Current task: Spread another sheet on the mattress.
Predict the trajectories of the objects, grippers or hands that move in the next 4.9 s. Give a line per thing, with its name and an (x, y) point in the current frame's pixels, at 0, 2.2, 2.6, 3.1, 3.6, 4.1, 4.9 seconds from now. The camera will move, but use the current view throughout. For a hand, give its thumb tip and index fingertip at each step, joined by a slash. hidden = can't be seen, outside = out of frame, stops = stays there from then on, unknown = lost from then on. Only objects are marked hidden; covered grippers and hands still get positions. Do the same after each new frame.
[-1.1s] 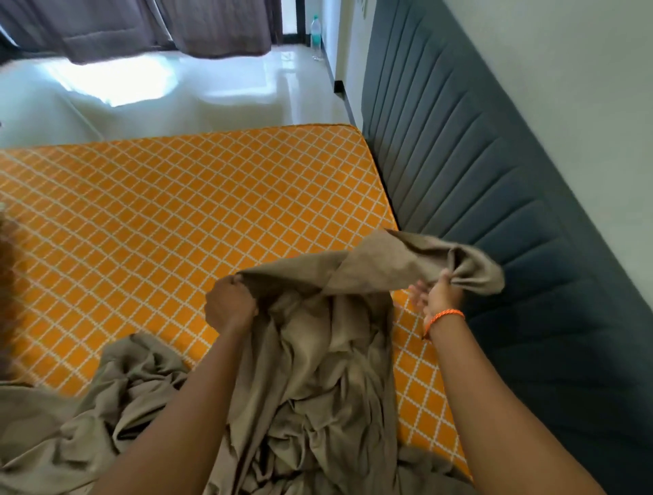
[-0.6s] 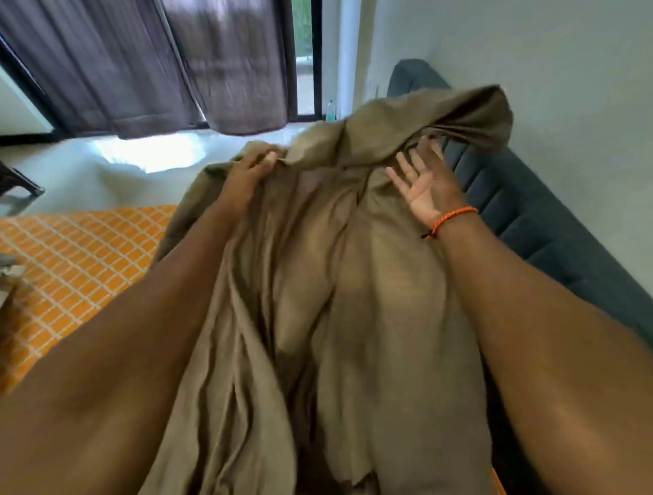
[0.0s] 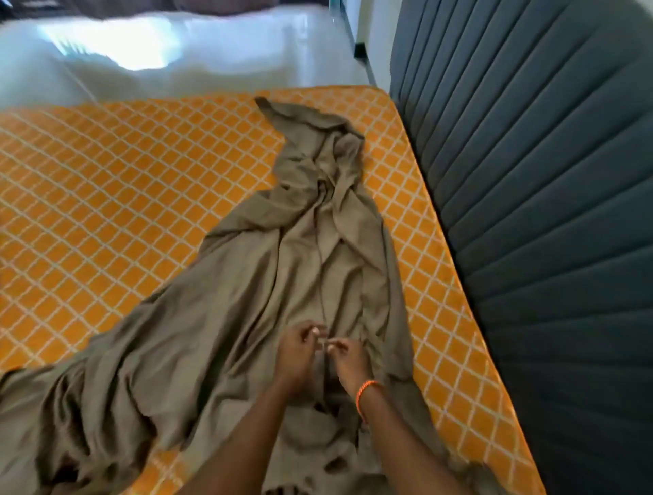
taupe bed sheet: (265, 306) (219, 420) (240, 412) (276, 435) (294, 483) outside outside
left hand: (314, 332)/(324, 330) outside outside outside outside outside outside
right hand: (326, 353)/(318, 352) outside outside outside outside outside outside

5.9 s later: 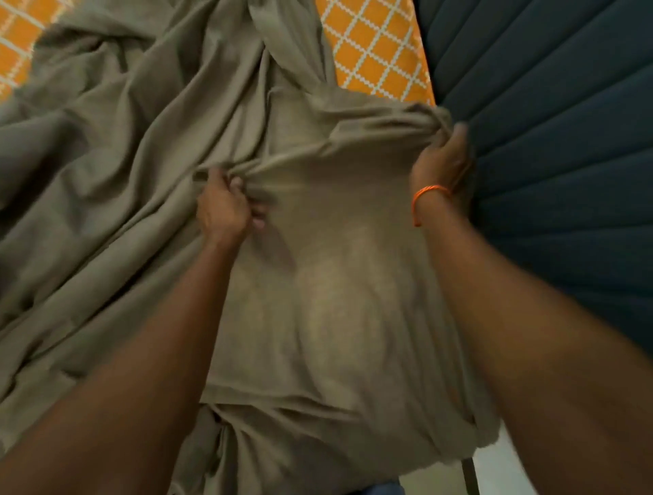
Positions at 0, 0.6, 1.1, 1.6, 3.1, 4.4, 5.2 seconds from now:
taupe bed sheet: (265, 245) (306, 243) (309, 232) (344, 216) (372, 255) (338, 357) (351, 377)
left hand: (235, 181)/(240, 186) (299, 167)/(282, 116) (423, 292)/(437, 268) (454, 231)/(462, 216) (508, 363)/(509, 338) (417, 479)/(443, 451) outside
right hand: (444, 137)/(445, 136) (415, 130)/(435, 66) (463, 312)/(481, 291) (463, 270)/(477, 256) (498, 390)/(504, 373) (503, 432)/(496, 425) (533, 492)/(524, 484)

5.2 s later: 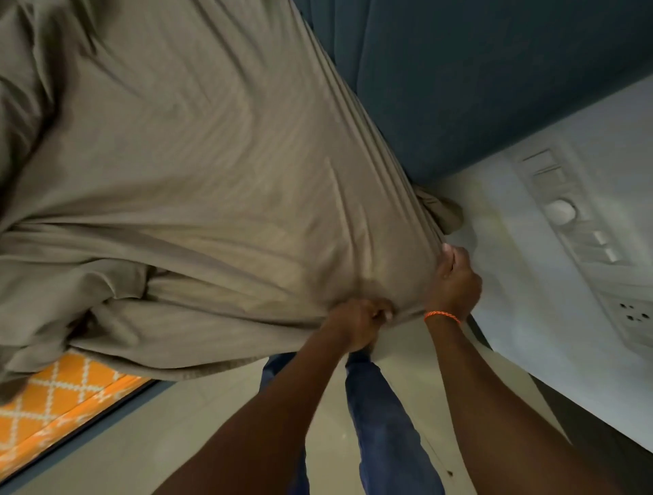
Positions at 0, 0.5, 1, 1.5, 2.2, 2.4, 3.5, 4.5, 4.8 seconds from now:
taupe bed sheet: (204, 184) (206, 183) (211, 185) (222, 190) (211, 195) (194, 193) (66, 295) outside outside
left hand: (387, 317)/(392, 313) (267, 288)/(277, 272) (271, 285)/(280, 264) (266, 278)/(274, 257) (268, 294)/(273, 275) (274, 299)/(286, 286) (52, 452)/(56, 422) outside outside
right hand: (451, 248)/(449, 251) (364, 235)/(369, 226) (377, 229)/(352, 229) (331, 228)/(310, 225) (382, 205)/(354, 208) (394, 233)/(393, 232) (125, 418)/(110, 414) (15, 394)/(22, 367) outside

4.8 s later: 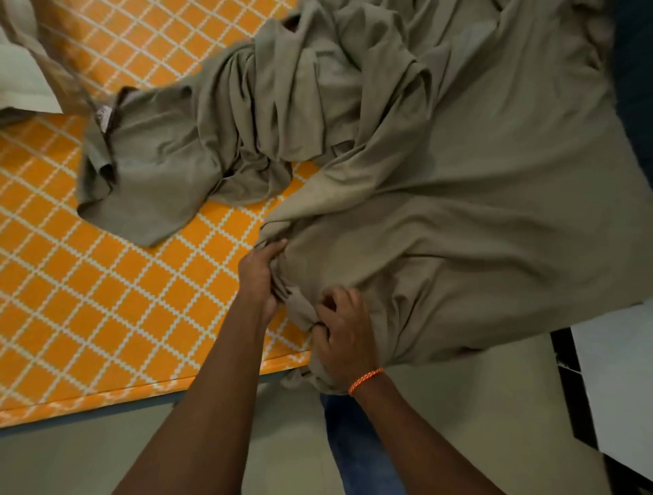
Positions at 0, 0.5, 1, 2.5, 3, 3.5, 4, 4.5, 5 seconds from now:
taupe bed sheet: (408, 173) (328, 198) (387, 184) (310, 205) (198, 241) (194, 264) (233, 268) (310, 241) (322, 211)
left hand: (290, 243)/(293, 237) (206, 262)/(196, 268) (282, 264)/(302, 269) (105, 274)/(141, 267) outside (27, 400)/(15, 376) (191, 347)/(181, 338) (181, 354)/(138, 351) (191, 356)/(135, 352)
right hand: (322, 323)/(323, 324) (203, 316)/(257, 286) (360, 320)/(386, 303) (235, 296)/(241, 291) outside/(7, 337) (135, 429)/(126, 432) (252, 369)/(241, 387) (241, 368)/(241, 389) (264, 281)/(258, 276)

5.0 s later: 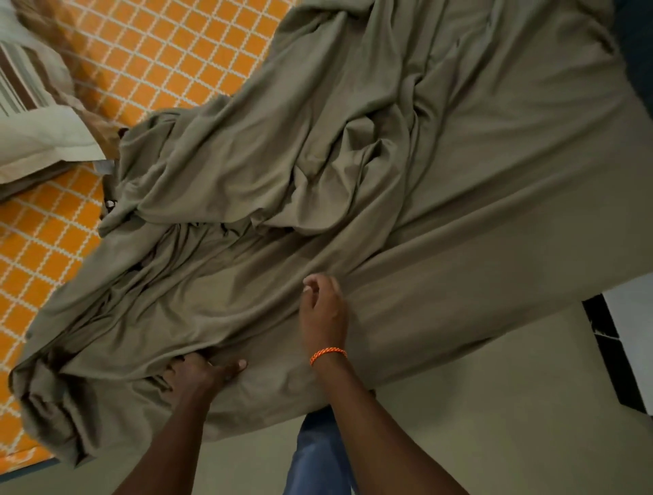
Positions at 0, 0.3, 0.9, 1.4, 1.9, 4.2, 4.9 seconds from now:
taupe bed sheet: (347, 214) (350, 192) (392, 138) (381, 111) (372, 84) (447, 23) outside
left hand: (248, 364)/(197, 366) (281, 280)/(278, 265) (386, 101)/(351, 91) (293, 30)/(290, 23) (294, 71)/(278, 39) outside outside
right hand: (309, 288)/(303, 284) (321, 229)/(312, 223) (406, 94)/(413, 89) (362, 7)/(360, 23) (301, 80)/(308, 50) outside outside

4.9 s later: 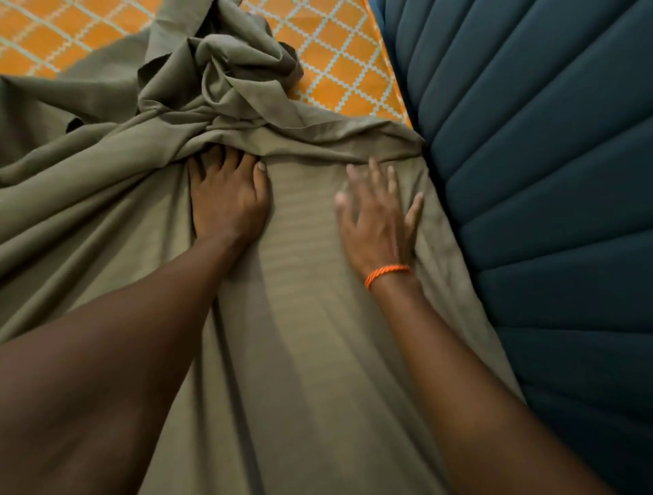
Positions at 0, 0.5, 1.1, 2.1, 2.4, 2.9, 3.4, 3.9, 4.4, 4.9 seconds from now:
taupe bed sheet: (276, 245) (284, 253) (221, 204) (193, 122) (210, 125) (207, 133) (208, 129) (201, 137) (221, 149) (223, 211)
left hand: (257, 166)/(247, 160) (275, 154)/(266, 139) (312, 147)/(294, 121) (311, 150)/(295, 97) (312, 152)/(296, 98) (314, 150)/(296, 94) (311, 150)/(295, 93) (314, 148)/(298, 90) (309, 152)/(298, 106) (302, 150)/(297, 105)
right hand: (348, 194)/(358, 161) (376, 162)/(398, 141) (392, 118)/(405, 118) outside (320, 31)/(329, 7) (368, 13)/(376, 23) outside (353, 32)/(376, 20) (328, 193)/(346, 151) (330, 209)/(355, 168)

